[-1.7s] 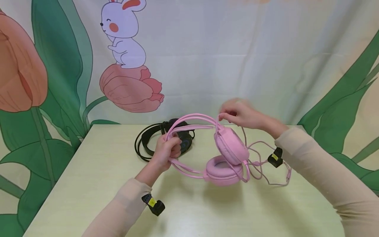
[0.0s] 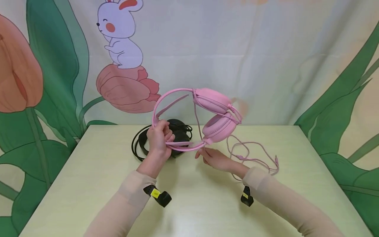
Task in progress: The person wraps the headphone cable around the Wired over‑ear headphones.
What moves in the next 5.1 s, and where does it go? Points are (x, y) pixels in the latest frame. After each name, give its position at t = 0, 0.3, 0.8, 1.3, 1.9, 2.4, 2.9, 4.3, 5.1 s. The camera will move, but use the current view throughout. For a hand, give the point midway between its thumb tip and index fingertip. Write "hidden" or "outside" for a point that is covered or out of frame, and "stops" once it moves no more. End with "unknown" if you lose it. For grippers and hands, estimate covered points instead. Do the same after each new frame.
pink wired over-ear headphones: (201, 118) (190, 114) (184, 115) (185, 118) (185, 118) (184, 123) (188, 133) (203, 150) (209, 149)
left hand: (165, 126) (157, 121) (155, 120) (155, 120) (154, 119) (155, 122) (163, 126) (170, 135) (169, 138)
right hand: (194, 150) (192, 160) (195, 163) (197, 156) (197, 145) (207, 139) (209, 125) (218, 113) (214, 113)

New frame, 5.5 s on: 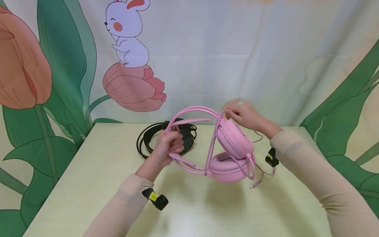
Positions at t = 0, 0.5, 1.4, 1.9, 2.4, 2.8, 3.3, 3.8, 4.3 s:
pink wired over-ear headphones: (216, 146) (217, 132) (203, 112) (192, 114) (183, 115) (185, 117) (188, 121) (193, 126) (200, 132)
left hand: (175, 134) (178, 131) (171, 122) (164, 122) (156, 121) (157, 119) (161, 118) (167, 119) (176, 120)
right hand: (218, 116) (216, 122) (199, 139) (200, 145) (206, 149) (210, 144) (212, 137) (216, 128) (215, 120)

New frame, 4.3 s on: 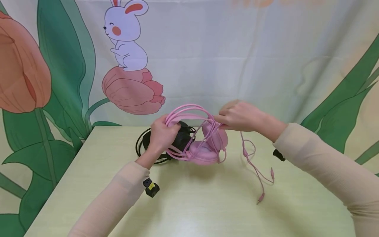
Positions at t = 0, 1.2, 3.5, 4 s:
pink wired over-ear headphones: (199, 136) (200, 147) (203, 119) (191, 112)
left hand: (175, 124) (172, 131) (165, 125) (159, 121)

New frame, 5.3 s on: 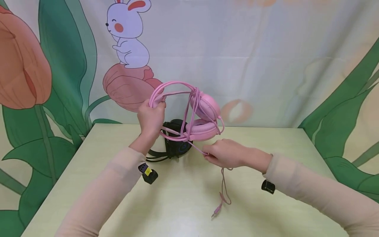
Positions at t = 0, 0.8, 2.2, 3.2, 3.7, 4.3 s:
pink wired over-ear headphones: (189, 113) (188, 107) (184, 116) (201, 126) (202, 132) (209, 147)
left hand: (162, 105) (160, 98) (159, 106) (174, 115) (173, 120) (175, 132)
right hand: (202, 154) (210, 154) (214, 127) (207, 109) (221, 105) (223, 109)

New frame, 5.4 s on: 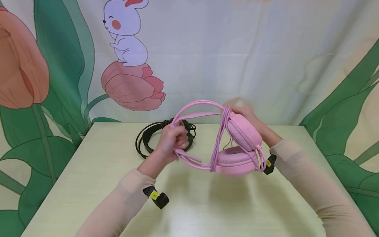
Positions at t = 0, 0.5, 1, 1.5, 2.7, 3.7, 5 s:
pink wired over-ear headphones: (221, 139) (221, 125) (213, 119) (197, 117) (198, 130) (200, 137) (202, 137)
left hand: (179, 132) (179, 125) (174, 122) (166, 121) (169, 129) (171, 136) (174, 139)

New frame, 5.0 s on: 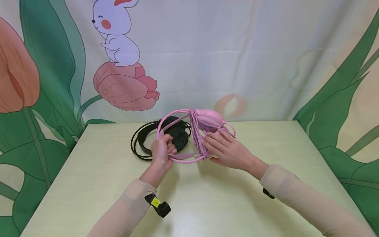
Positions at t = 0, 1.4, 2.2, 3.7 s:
pink wired over-ear headphones: (197, 135) (204, 141) (216, 134) (236, 133)
left hand: (169, 138) (174, 141) (178, 136) (167, 150)
right hand: (201, 148) (200, 154) (209, 146) (221, 138)

